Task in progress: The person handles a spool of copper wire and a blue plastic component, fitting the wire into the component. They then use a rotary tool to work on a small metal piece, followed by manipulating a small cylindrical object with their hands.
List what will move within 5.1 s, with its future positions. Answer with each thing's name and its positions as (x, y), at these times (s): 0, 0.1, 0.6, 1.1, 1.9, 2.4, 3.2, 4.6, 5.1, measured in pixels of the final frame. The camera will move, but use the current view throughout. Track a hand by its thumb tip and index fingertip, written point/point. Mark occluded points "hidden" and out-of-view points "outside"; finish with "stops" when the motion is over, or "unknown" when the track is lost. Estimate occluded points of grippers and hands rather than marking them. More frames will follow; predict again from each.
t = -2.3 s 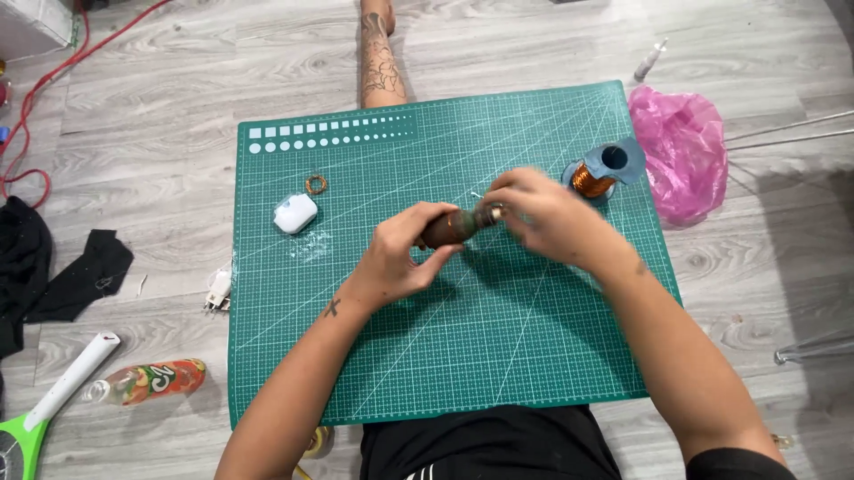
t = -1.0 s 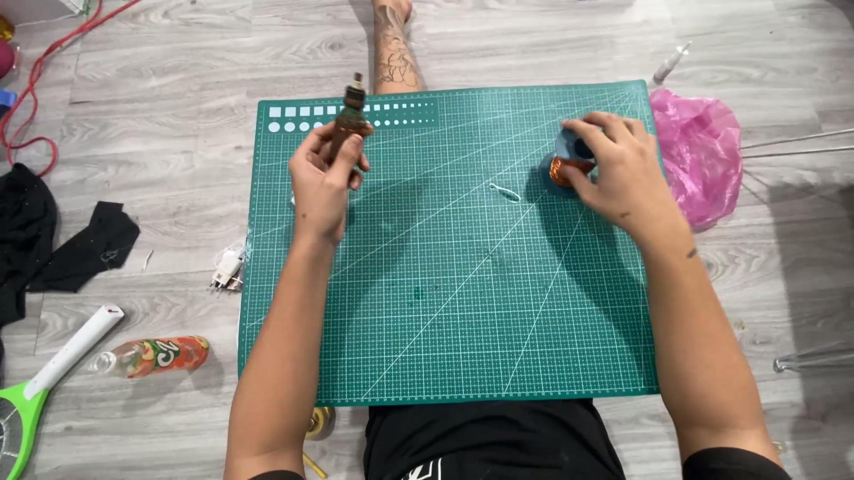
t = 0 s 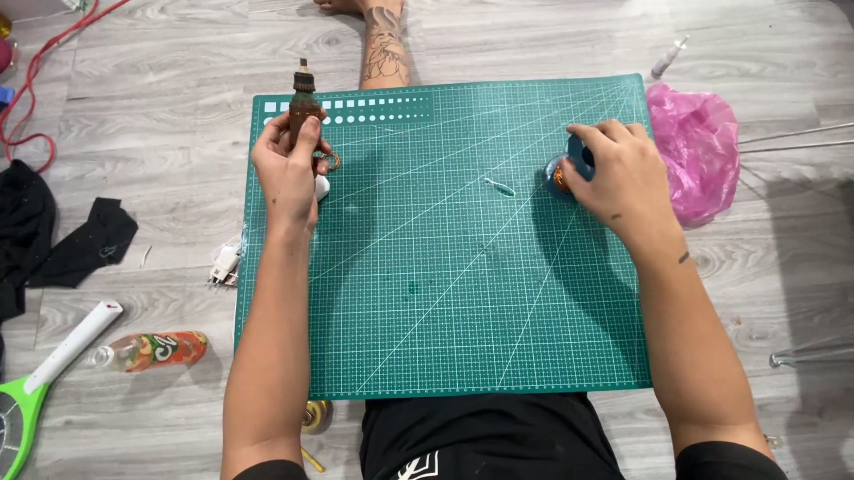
brown and green rotary tool: (304, 116) (301, 116) (269, 106) (277, 106) (269, 108) (247, 107) (221, 107) (202, 110) (201, 115)
blue spool of copper wire: (570, 168) (569, 171) (563, 176) (566, 181) (557, 169) (567, 176) (549, 186) (553, 193) (552, 165)
left hand: (312, 117)/(307, 112) (308, 116)/(303, 111) (281, 112)/(276, 106) (285, 113)/(277, 101) (276, 110)/(268, 106) (253, 107)/(248, 104) (242, 113)/(224, 106) (220, 113)/(200, 107) (218, 116)/(200, 112)
right hand: (561, 165)/(568, 127) (569, 172)/(560, 139) (587, 189)/(548, 178) (579, 222)/(606, 85) (542, 204)/(552, 162) (560, 204)/(558, 174) (546, 224)/(543, 173) (554, 234)/(547, 170) (554, 193)/(565, 91)

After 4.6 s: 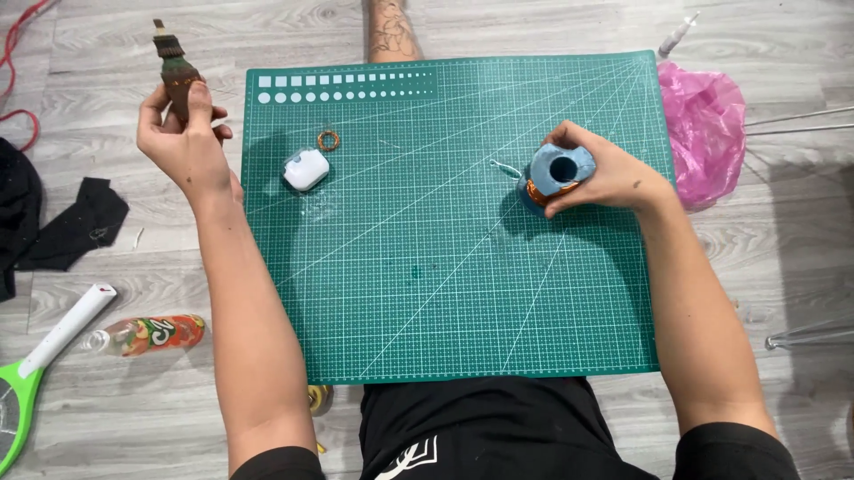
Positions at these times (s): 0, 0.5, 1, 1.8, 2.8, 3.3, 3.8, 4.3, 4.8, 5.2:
brown and green rotary tool: (181, 84) (180, 89) (181, 84) (200, 88) (179, 85) (191, 88) (188, 95) (188, 95) (207, 62) (241, 68)
blue spool of copper wire: (551, 177) (551, 148) (559, 163) (566, 183) (557, 125) (558, 137) (577, 147) (584, 165) (598, 153) (598, 135)
left hand: (201, 87)/(179, 81) (199, 91)/(180, 87) (190, 88)/(181, 88) (208, 90)/(197, 89) (198, 88)/(175, 83) (205, 93)/(190, 88) (204, 98)/(184, 96) (204, 101)/(186, 101) (226, 68)/(199, 56) (264, 81)/(240, 57)
right hand: (552, 220)/(546, 153) (553, 178)/(566, 70) (534, 177)/(533, 149) (555, 204)/(544, 188) (543, 151)/(563, 81) (540, 151)/(541, 105) (559, 169)/(552, 123) (580, 196)/(557, 154) (586, 175)/(571, 130) (580, 162)/(578, 95)

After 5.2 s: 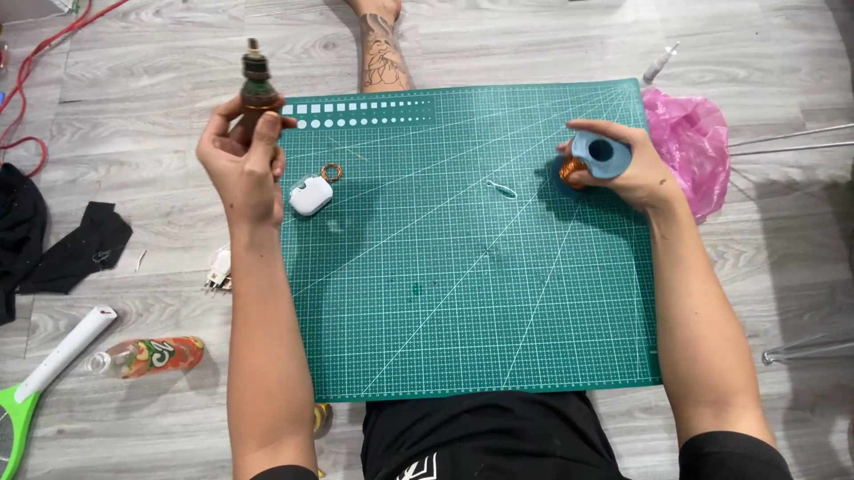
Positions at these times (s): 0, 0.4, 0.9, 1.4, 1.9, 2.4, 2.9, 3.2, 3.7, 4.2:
brown and green rotary tool: (258, 103) (307, 116) (434, 177) (442, 184) (444, 196) (499, 240) (466, 203) (417, 177) (419, 181) (364, 158)
left hand: (278, 114)/(257, 93) (324, 126)/(311, 104) (445, 195)/(440, 160) (448, 202)/(444, 168) (446, 213)/(446, 178) (493, 251)/(501, 225) (467, 217)/(469, 187) (426, 194)/(420, 159) (416, 195)/(416, 164) (353, 138)/(381, 134)
right hand: (573, 184)/(569, 122) (583, 179)/(612, 78) (467, 233)/(446, 195) (484, 218)/(471, 215) (506, 213)/(487, 209) (537, 181)/(526, 179) (554, 168)/(544, 172) (592, 149)/(578, 151) (704, 129)/(692, 129) (759, 103)/(743, 103)

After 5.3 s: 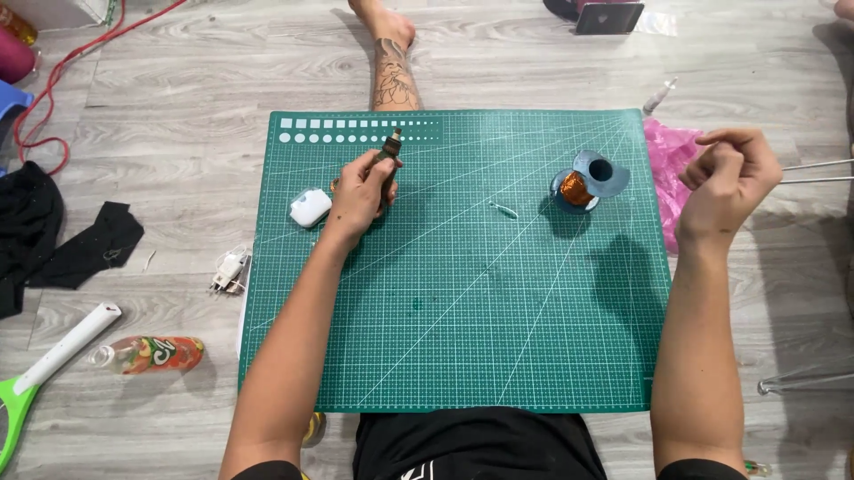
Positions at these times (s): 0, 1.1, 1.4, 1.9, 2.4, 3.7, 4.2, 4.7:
brown and green rotary tool: (386, 165) (463, 236) (478, 394) stops
left hand: (390, 159)/(402, 166) (476, 203)/(484, 184) (431, 176)/(441, 186) (381, 191)/(384, 200) (311, 184)/(313, 193) (263, 239)/(261, 241) (463, 247)/(465, 259) (475, 305)/(466, 295)
right hand: (721, 149)/(705, 146) (635, 157)/(634, 158) (616, 174)/(613, 174) (745, 111)/(743, 119) (755, 119)/(751, 121) (688, 172)/(673, 155) (489, 247)/(477, 238) (529, 207)/(524, 203)

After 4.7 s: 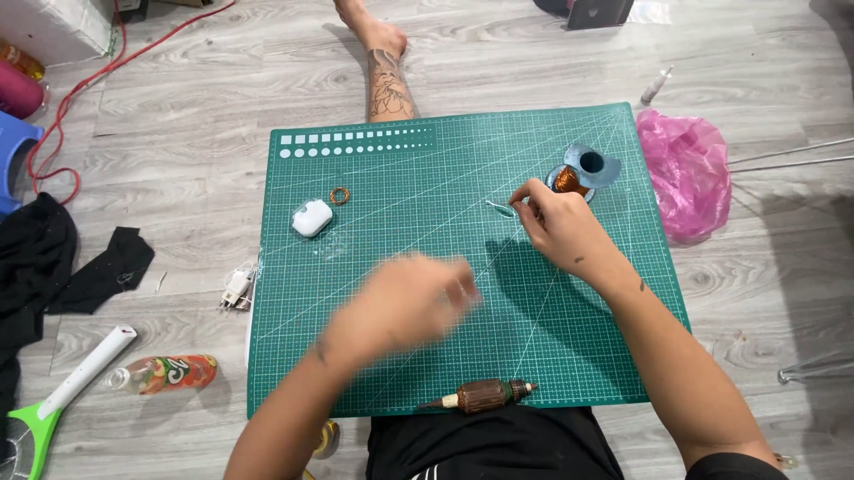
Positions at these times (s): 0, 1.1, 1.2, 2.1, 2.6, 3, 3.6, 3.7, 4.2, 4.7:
brown and green rotary tool: (483, 396) (458, 286) (460, 281) (458, 260) (462, 264) (457, 258) (440, 239) (443, 242) (463, 269) (470, 276)
left hand: (472, 306)/(464, 297) (461, 303)/(451, 273) (460, 297)/(451, 269) (463, 274)/(461, 242) (472, 278)/(474, 254) (467, 271)/(476, 263) (439, 237)/(458, 229) (441, 238)/(460, 232) (467, 271)/(480, 266) (474, 286)/(484, 286)
right hand: (521, 207)/(517, 203) (509, 235)/(507, 230) (508, 238)/(505, 233) (491, 247)/(482, 247) (494, 234)/(485, 235) (491, 236)/(479, 234) (482, 245)/(470, 246) (481, 250)/(471, 250) (488, 246)/(476, 244) (488, 244)/(479, 243)

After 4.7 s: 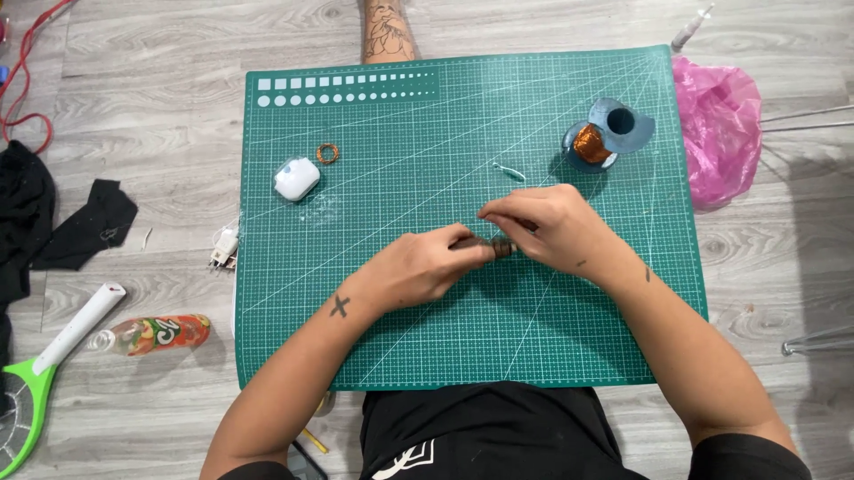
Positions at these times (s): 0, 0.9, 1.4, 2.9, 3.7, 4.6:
brown and green rotary tool: (470, 248) (460, 247) (458, 252) (470, 255) (458, 243) (442, 216)
left hand: (474, 258)/(485, 258) (465, 265)/(487, 258) (469, 267)/(486, 259) (481, 269)/(495, 266) (468, 257)/(481, 248) (452, 226)/(447, 194)
right hand: (492, 211)/(481, 210) (505, 208)/(483, 217) (491, 216)/(469, 230) (500, 210)/(507, 221) (487, 209)/(481, 218) (498, 221)/(484, 226)

